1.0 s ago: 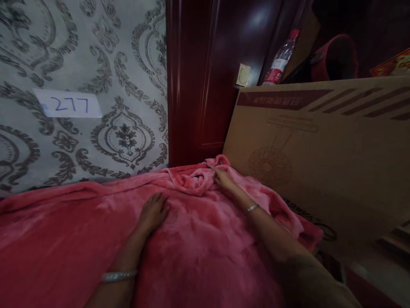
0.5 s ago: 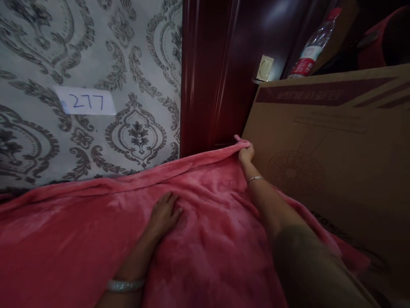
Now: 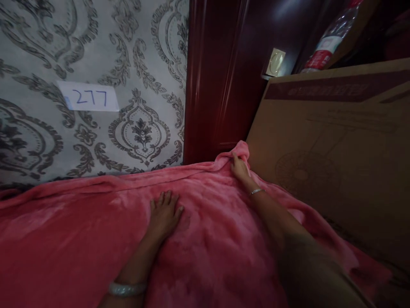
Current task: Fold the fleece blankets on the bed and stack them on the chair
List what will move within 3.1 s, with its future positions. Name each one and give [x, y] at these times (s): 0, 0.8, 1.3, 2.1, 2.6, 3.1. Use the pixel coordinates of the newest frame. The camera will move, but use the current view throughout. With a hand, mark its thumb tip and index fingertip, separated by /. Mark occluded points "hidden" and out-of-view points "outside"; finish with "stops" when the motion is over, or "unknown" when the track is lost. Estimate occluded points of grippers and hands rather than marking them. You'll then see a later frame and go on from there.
pink fleece blanket: [167, 235] [161, 236] [141, 257] outside outside outside
left hand: [179, 207]/[177, 196] [181, 203]/[181, 198] [229, 285]/[232, 257] outside unknown
right hand: [232, 165]/[233, 153] [299, 224]/[289, 210] [339, 254]/[339, 245] outside outside outside

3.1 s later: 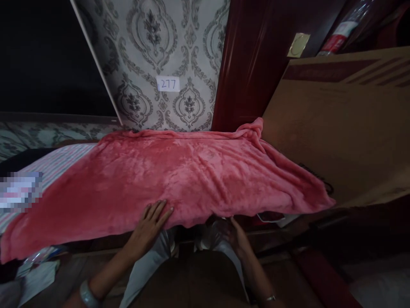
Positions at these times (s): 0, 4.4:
pink fleece blanket: [167, 181] [180, 184]
left hand: [154, 221]/[173, 209] [75, 188]/[76, 177]
right hand: [228, 216]/[225, 220] [221, 192]/[221, 186]

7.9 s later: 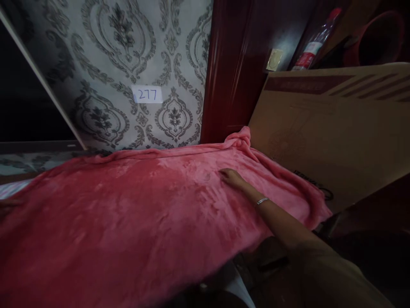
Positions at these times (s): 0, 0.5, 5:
pink fleece blanket: [147, 210] [161, 219] [197, 197]

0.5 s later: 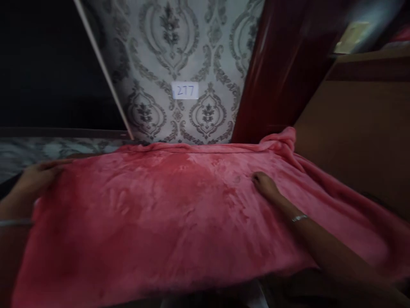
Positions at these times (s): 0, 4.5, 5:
pink fleece blanket: [186, 210] [222, 196] [215, 205]

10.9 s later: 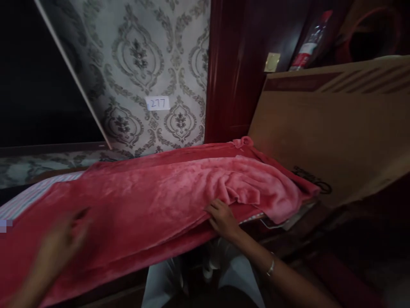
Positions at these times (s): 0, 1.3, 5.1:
pink fleece blanket: [163, 205] [168, 207] [178, 194]
left hand: [121, 218]/[120, 208] [192, 222]/[202, 211] unknown
right hand: [213, 216]/[203, 212] [249, 207]/[242, 203] [256, 205]/[257, 203]

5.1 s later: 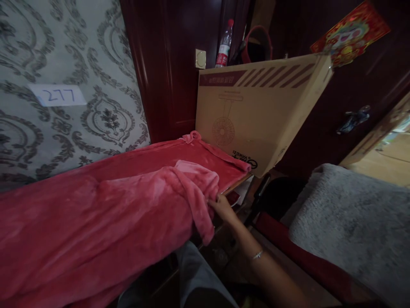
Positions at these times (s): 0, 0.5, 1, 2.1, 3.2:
pink fleece blanket: [109, 218] [107, 219] [68, 253] [78, 244] [71, 251]
right hand: [205, 198]/[206, 196] [224, 136]/[225, 134] [129, 179]/[127, 184] [202, 256]/[199, 257] [163, 165]/[160, 163]

